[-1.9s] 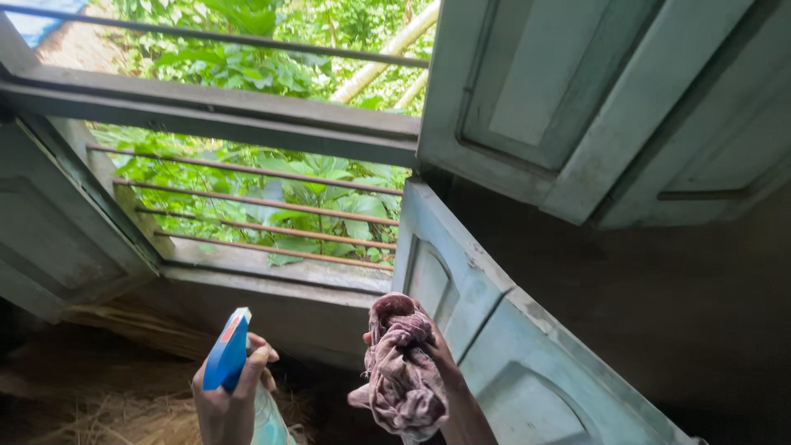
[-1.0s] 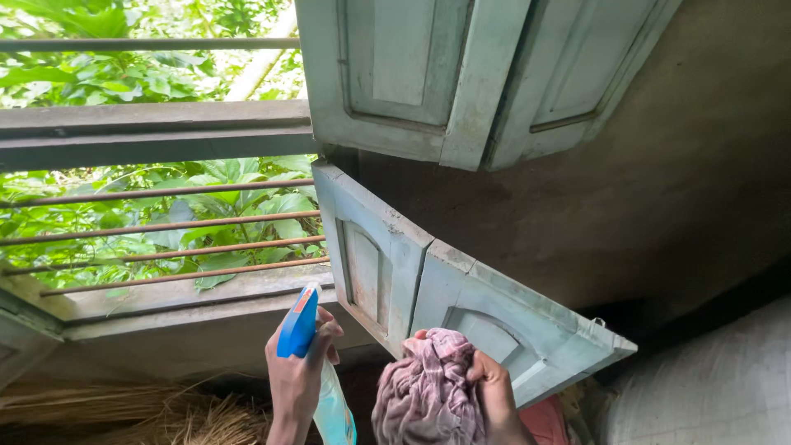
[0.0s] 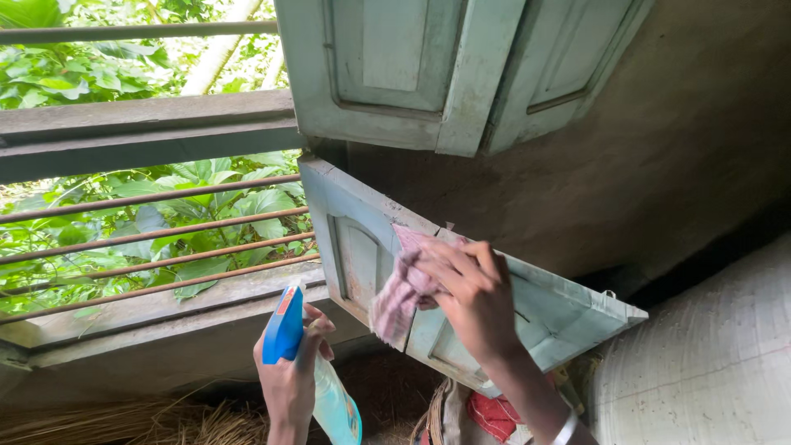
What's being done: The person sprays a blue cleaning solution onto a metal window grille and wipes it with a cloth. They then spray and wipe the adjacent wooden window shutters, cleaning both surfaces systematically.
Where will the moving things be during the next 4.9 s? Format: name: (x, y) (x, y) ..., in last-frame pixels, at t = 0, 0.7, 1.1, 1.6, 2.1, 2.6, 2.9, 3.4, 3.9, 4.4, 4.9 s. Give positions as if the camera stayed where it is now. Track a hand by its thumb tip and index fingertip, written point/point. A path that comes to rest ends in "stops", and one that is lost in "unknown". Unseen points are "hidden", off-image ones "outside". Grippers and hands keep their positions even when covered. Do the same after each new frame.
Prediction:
spray bottle with blue trigger head: (319, 376) (314, 382) (311, 396) (330, 377) (363, 357) (402, 419) outside (500, 393) (540, 170) (505, 55) (482, 14)
pink cleaning cloth: (405, 284) (360, 377) (359, 326) (405, 341) (466, 347) (561, 402) outside (625, 308) (675, 12) outside outside
short pale blue folding wooden shutter: (445, 315) (451, 317) (451, 317) (464, 298) (499, 291) (529, 338) (468, 251) stops
left hand: (320, 324)/(319, 312) (315, 321)/(312, 317) (310, 331)/(306, 328) (341, 339)/(335, 332) (378, 337)/(366, 312) (418, 384)/(388, 341) (396, 442)/(372, 376) (515, 276)/(482, 227) outside/(545, 14) outside outside
right hand: (427, 288)/(416, 262) (359, 338)/(339, 319) (387, 345)/(372, 289) (437, 343)/(428, 301) (510, 338)/(472, 301) (577, 370)/(522, 334) (625, 399)/(559, 361) (704, 276)/(636, 256) outside outside outside

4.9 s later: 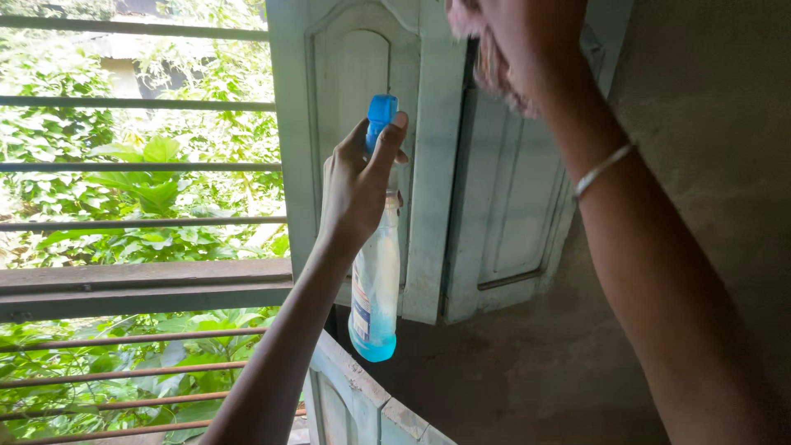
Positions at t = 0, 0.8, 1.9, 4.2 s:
spray bottle with blue trigger head: (378, 245) (380, 274) (382, 221) (403, 243)
pink cleaning cloth: (491, 52) (451, 270) (479, 71) hidden
left hand: (397, 122)/(397, 148) (395, 164)/(398, 179) (403, 100)/(401, 130) (424, 129)/(424, 151)
right hand: (470, 18)/outside (457, 279)/(444, 266) (468, 88)/(486, 43) unknown

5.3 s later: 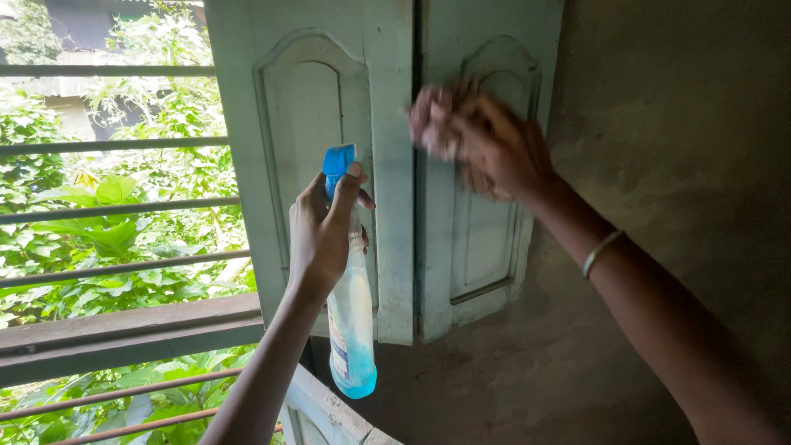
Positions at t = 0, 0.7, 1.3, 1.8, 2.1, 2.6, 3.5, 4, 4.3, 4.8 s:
spray bottle with blue trigger head: (350, 283) (349, 284) (363, 285) (373, 302) (365, 303) (362, 304) (352, 284) (342, 289) (348, 298) (358, 303)
pink cleaning cloth: (447, 130) (551, 68) (547, 147) (529, 323) (556, 302) (560, 269) (503, 174) (464, 109) (460, 151) (440, 308)
left hand: (354, 168)/(363, 182) (355, 172)/(363, 184) (364, 183)/(376, 196) (375, 202)/(386, 215) (366, 204)/(377, 217) (364, 205)/(374, 218) (351, 173)/(364, 189) (341, 183)/(353, 197) (346, 196)/(358, 206) (356, 207)/(367, 212)
right hand: (453, 136)/(450, 114) (557, 28)/outside (550, 136)/(554, 102) (533, 305)/(524, 287) (571, 280)/(562, 270) (576, 267)/(568, 246) unknown

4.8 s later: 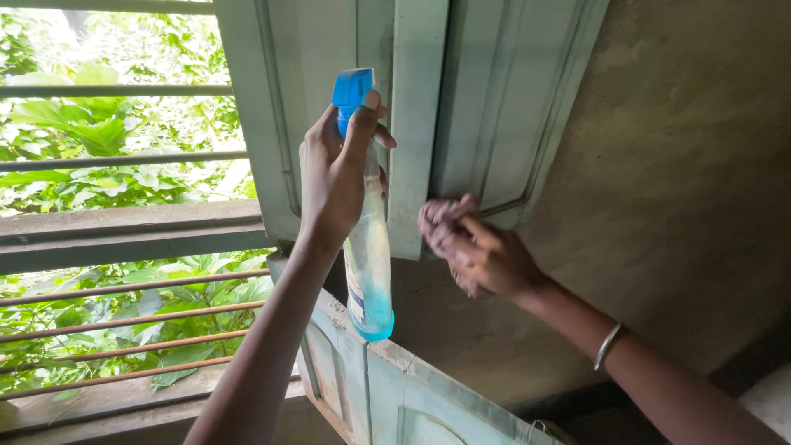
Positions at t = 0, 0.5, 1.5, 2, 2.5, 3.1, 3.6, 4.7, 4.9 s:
spray bottle with blue trigger head: (367, 220) (359, 220) (375, 220) (377, 227) (373, 229) (368, 237) (354, 229) (351, 216) (347, 217)
pink cleaning cloth: (450, 232) (502, 230) (552, 217) (609, 189) (549, 175) (525, 201) outside (497, 12) outside
left hand: (370, 103)/(380, 114) (361, 98)/(374, 117) (375, 93)/(387, 120) (378, 99)/(391, 122) (375, 105)/(387, 125) (374, 106)/(384, 127) (357, 87)/(371, 99) (347, 80)/(363, 94) (342, 84)/(359, 92)
right hand: (452, 252)/(447, 240) (518, 248)/(504, 239) (561, 223)/(563, 189) (617, 137)/(595, 134) (560, 164)/(555, 158) (553, 168)/(530, 165) outside (464, 70)/(466, 11) outside

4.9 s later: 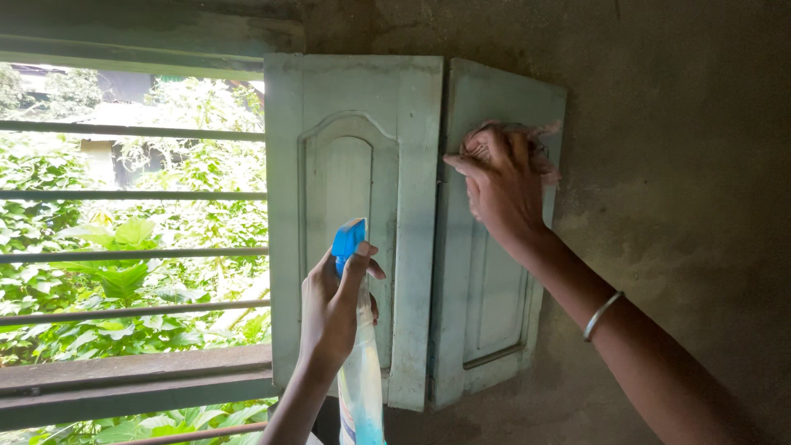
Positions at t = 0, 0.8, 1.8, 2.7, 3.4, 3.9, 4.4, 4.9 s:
spray bottle with blue trigger head: (360, 350) (367, 358) (372, 345) (376, 337) (368, 336) (370, 340) (368, 346) (329, 354)
pink cleaning cloth: (504, 151) (475, 182) (487, 88) (483, 245) (471, 163) (478, 274) (473, 293) (468, 223)
left hand: (362, 247)/(372, 248) (368, 255)/(378, 250) (377, 242)/(387, 246) (382, 231)/(391, 237) (376, 230)/(381, 239) (378, 235)/(384, 244) (377, 244)/(383, 248) (354, 271)/(356, 253)
right hand: (465, 171)/(453, 159) (452, 190)/(456, 183) (474, 92)/(479, 74) (472, 277)/(474, 239) (458, 179)/(470, 145) (465, 309)/(467, 281) (469, 327)/(460, 295) (463, 241)/(475, 204)

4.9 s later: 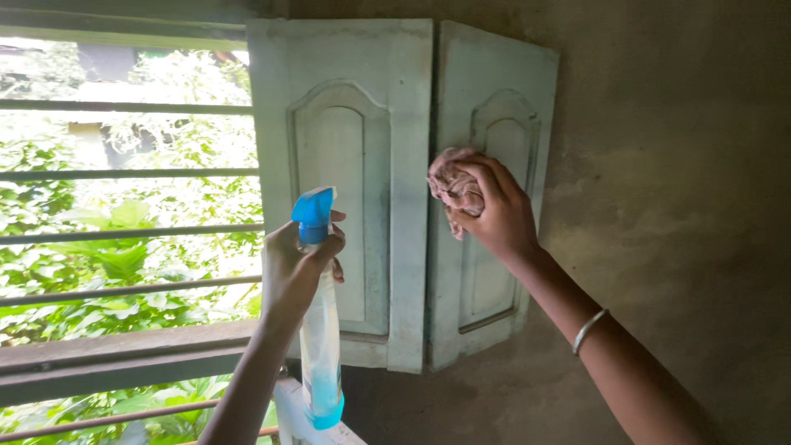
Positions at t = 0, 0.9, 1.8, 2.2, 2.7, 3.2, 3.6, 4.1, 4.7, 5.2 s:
spray bottle with blue trigger head: (320, 316) (309, 148) (247, 199) (223, 200) (285, 251) (227, 329) (245, 367) (243, 366) (242, 365) (250, 370)
pink cleaning cloth: (455, 185) (457, 224) (456, 221) (455, 221) (457, 221) (451, 233) (409, 260) (395, 108) (399, 129) (424, 378)
left hand: (340, 236)/(343, 219) (375, 76)/(365, 79) (328, 107)/(296, 129) (309, 109)/(278, 126) (383, 155)/(344, 174) (272, 219)/(264, 242) (294, 248)/(285, 280) (295, 246)/(284, 282) (288, 248)/(282, 277) (303, 257)/(292, 288)
right hand: (451, 205)/(461, 166) (450, 246)/(462, 209) (450, 242)/(463, 209) (449, 243)/(460, 209) (452, 243)/(462, 209) (425, 270)/(422, 241) (413, 279)/(394, 266) (397, 111)/(410, 96) (389, 158)/(406, 129) (422, 394)/(408, 388)

